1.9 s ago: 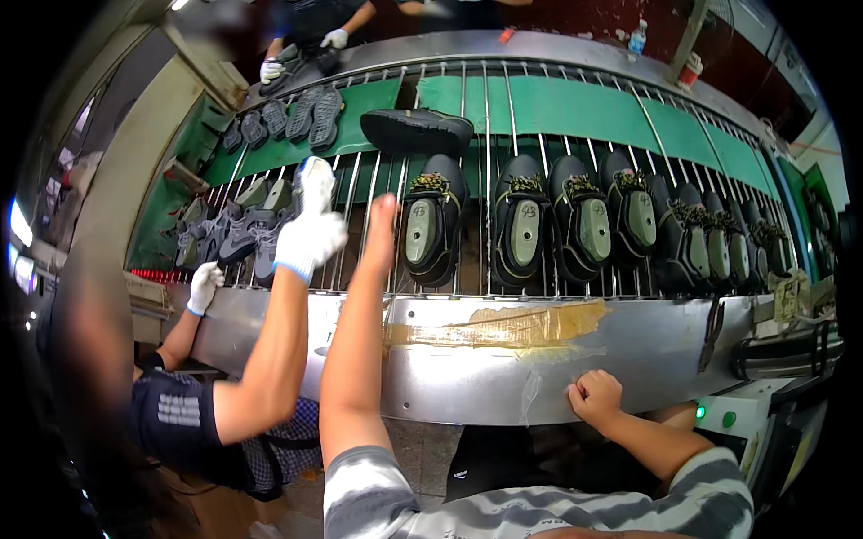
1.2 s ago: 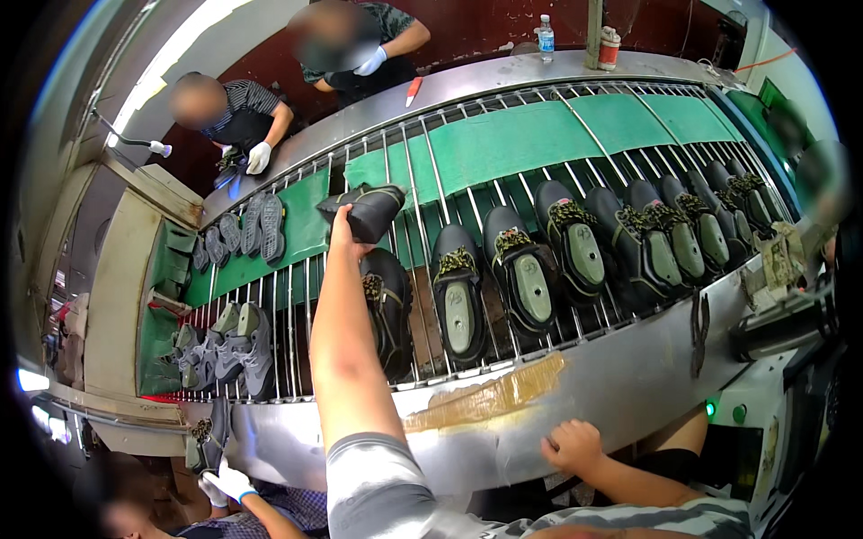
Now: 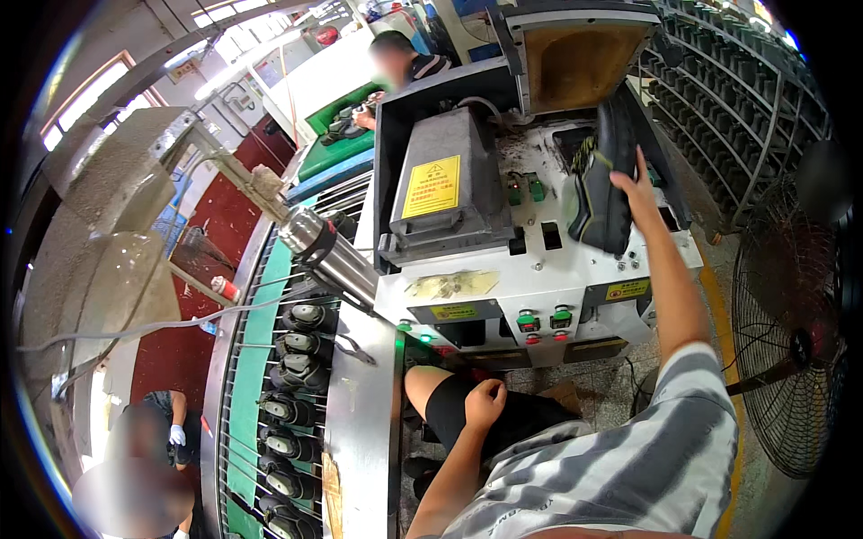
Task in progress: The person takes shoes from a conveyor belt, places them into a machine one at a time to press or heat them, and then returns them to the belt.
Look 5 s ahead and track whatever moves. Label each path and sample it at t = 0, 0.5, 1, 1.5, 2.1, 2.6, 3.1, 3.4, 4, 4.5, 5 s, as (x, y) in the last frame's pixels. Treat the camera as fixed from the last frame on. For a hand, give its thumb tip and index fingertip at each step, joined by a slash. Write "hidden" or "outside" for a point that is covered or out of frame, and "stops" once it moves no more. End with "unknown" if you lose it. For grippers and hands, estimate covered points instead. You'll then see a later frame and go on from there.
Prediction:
black shoe with yellow laces: (603, 178) (594, 158) (587, 161) stops
black shoe with yellow laces: hidden hidden hidden hidden hidden (442, 187) (436, 168) (437, 188) (438, 180) (441, 187) (451, 186)
left hand: (503, 385)/(501, 384) (490, 379)/(489, 378) (515, 373)/(513, 372) (532, 336)/(537, 340) (354, 484)/(358, 481) (365, 505)/(371, 506) (370, 499)/(374, 499) (365, 502)/(369, 500) (367, 504)/(372, 503) stops
right hand: (616, 171)/(628, 146) (577, 144)/(596, 121) (636, 234)/(643, 218) (641, 317)/(643, 324) (473, 381)/(476, 376) (421, 184)/(431, 155) (433, 193)/(461, 155) (434, 224)/(472, 187) (441, 198)/(460, 167) (433, 173)/(443, 146) (432, 182)/(453, 153)

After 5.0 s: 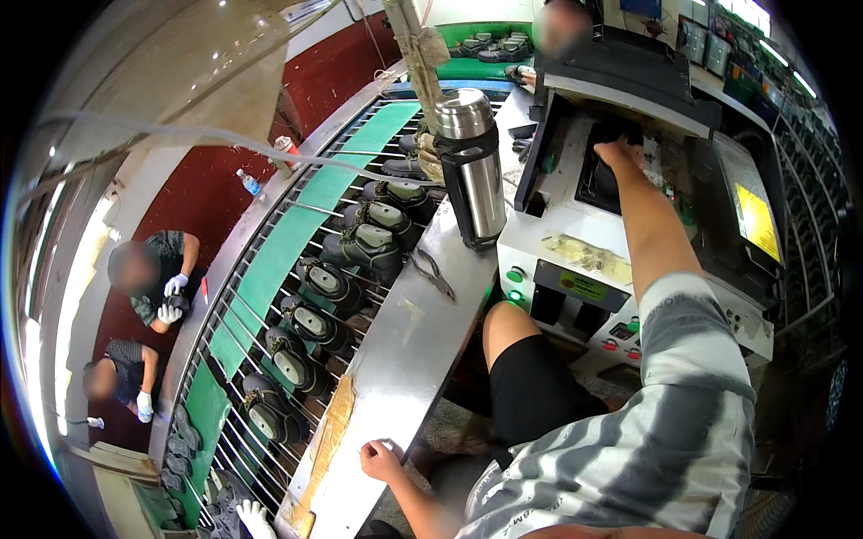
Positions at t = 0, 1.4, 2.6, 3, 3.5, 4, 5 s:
black shoe with yellow laces: (729, 220) (729, 220) (729, 220) (729, 220) (729, 220) (729, 220) (747, 183)
black shoe with yellow laces: (611, 162) (297, 506) (258, 445) stops
left hand: (373, 443)/(376, 445) outside/(311, 505) (323, 458)/(319, 455) (365, 435)/(364, 432) (359, 439)/(359, 441) (357, 445)/(359, 446) (358, 439)/(359, 439)
right hand: (597, 147)/(627, 134) (442, 478)/(385, 453) (506, 339)/(510, 335) (489, 344)/(491, 344) (612, 146)/(618, 141) (619, 159)/(623, 160) (735, 208)/(763, 209)

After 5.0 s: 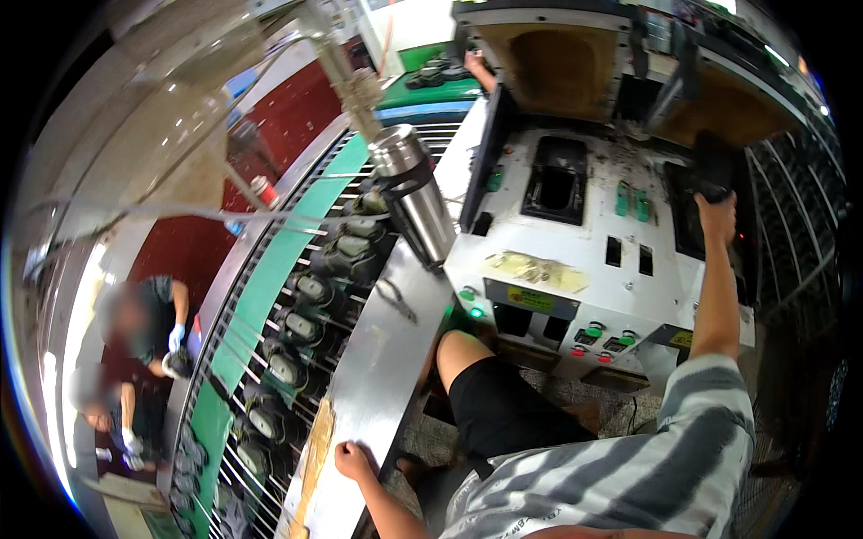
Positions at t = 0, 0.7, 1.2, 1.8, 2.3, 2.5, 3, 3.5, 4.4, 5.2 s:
black shoe with yellow laces: (712, 168) (571, 251) (281, 512) (253, 484) (258, 473) stops
black shoe with yellow laces: hidden hidden hidden hidden hidden hidden hidden (219, 408) (219, 408) (229, 391)
left hand: (348, 444)/(350, 444) (470, 409)/(451, 368) outside/(297, 535) (279, 497)/(267, 508) (331, 497)/(318, 496) (331, 497)/(319, 495) (331, 497)/(326, 496) (331, 498)/(330, 498) (287, 473)/(288, 471) (238, 391)/(230, 379)
right hand: (699, 196)/(732, 192) (600, 281)/(578, 268) (424, 390)/(427, 386) (437, 347)/(428, 358) (438, 386)/(427, 377) (446, 397)/(435, 375) (433, 439)/(433, 428) (436, 440)/(449, 439) (451, 381)/(453, 378) (444, 368)/(460, 372)

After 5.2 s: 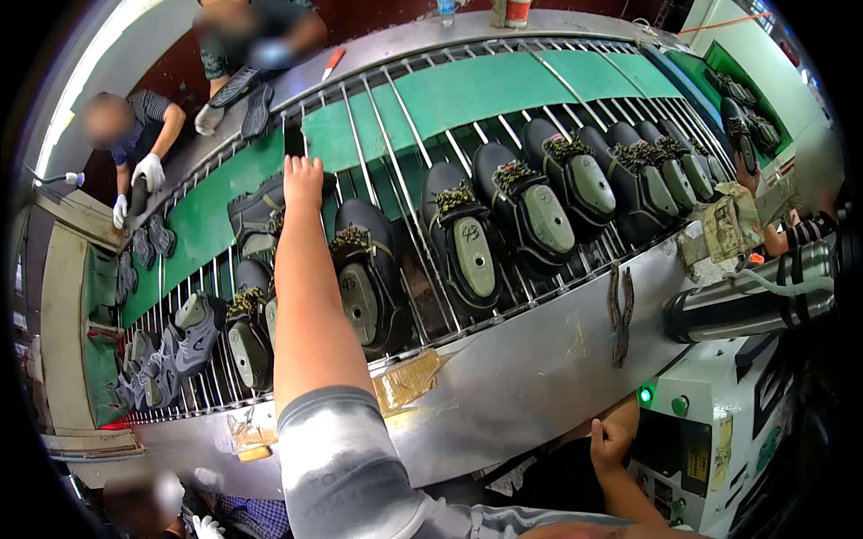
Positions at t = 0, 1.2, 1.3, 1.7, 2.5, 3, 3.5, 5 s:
black shoe with yellow laces: (299, 189) outside outside hidden (763, 508) (763, 508) hidden hidden
black shoe with yellow laces: (256, 224) (256, 224) (256, 224) (256, 224) (256, 224) (256, 224) (256, 224) (636, 480)
left hand: (309, 186)/(312, 163) (641, 488)/(637, 489) (626, 492)/(619, 491) (623, 499)/(618, 495) (630, 519)/(624, 513) (643, 510)/(642, 506) (280, 415)/(257, 404) outside
right hand: (595, 421)/(601, 437) outside outside unknown

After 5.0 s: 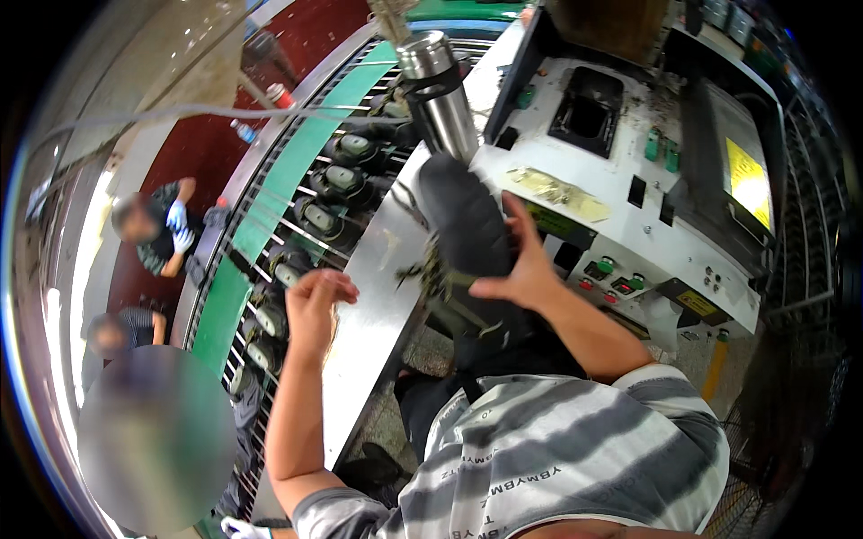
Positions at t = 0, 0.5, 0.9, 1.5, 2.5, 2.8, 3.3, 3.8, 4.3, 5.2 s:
black shoe with yellow laces: (467, 256) (616, 85) (595, 107) (593, 99) hidden hidden hidden hidden hidden hidden
left hand: (326, 270)/(344, 281) (360, 336)/(366, 340) (362, 341)/(365, 346) (360, 339)/(363, 346) (393, 338)/(395, 342) (472, 325)/(469, 317) (462, 353)/(470, 355) (305, 505)/(310, 497) (274, 531)/(280, 527) (384, 392)/(386, 401)
right hand: (480, 284)/(508, 195) (616, 66)/(649, 67) (593, 81)/(634, 80) (472, 217)/(457, 198) (525, 283)/(518, 278) (537, 280)/(532, 277) (477, 267)/(477, 270) (480, 315)/(482, 318) (505, 327)/(508, 330) (549, 291)/(548, 287)

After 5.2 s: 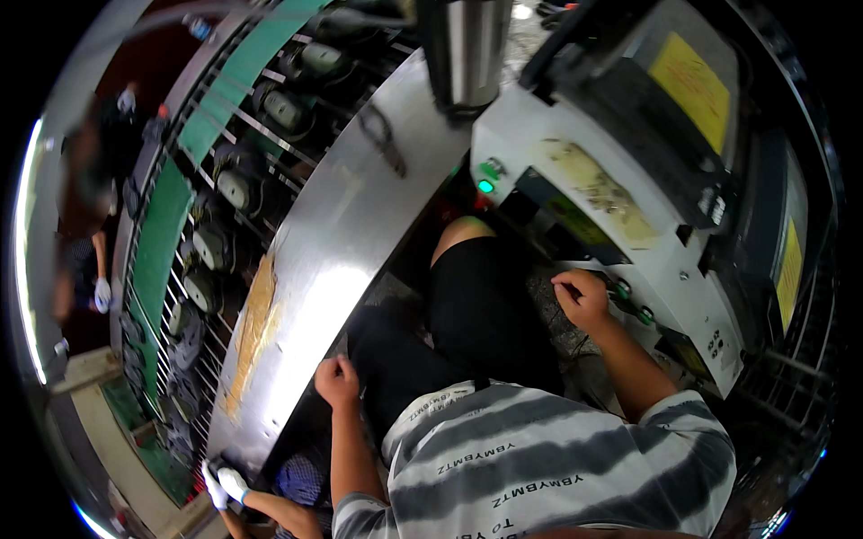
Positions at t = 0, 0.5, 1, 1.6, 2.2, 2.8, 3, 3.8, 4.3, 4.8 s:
black shoe with yellow laces: hidden hidden (763, 238) (763, 238) (761, 215) (798, 240) (794, 301) (290, 370) (240, 383) (248, 368)
left hand: (337, 356)/(339, 365) (297, 315)/(305, 324) (302, 318)/(310, 326) (311, 312)/(315, 321) (340, 364)/(346, 371) (342, 352)/(347, 359) (341, 352)/(346, 359) (282, 422)/(275, 373) (259, 422)/(255, 409) (282, 399)/(257, 403)
right hand: (559, 285)/(559, 280) (674, 287)/(681, 272) (674, 292)/(680, 277) (675, 274)/(679, 260) (756, 213)/(779, 215) (772, 233)/(791, 261) (758, 277)/(776, 292) (364, 403)/(354, 377) (606, 81)/(617, 60) (625, 50)/(669, 52)

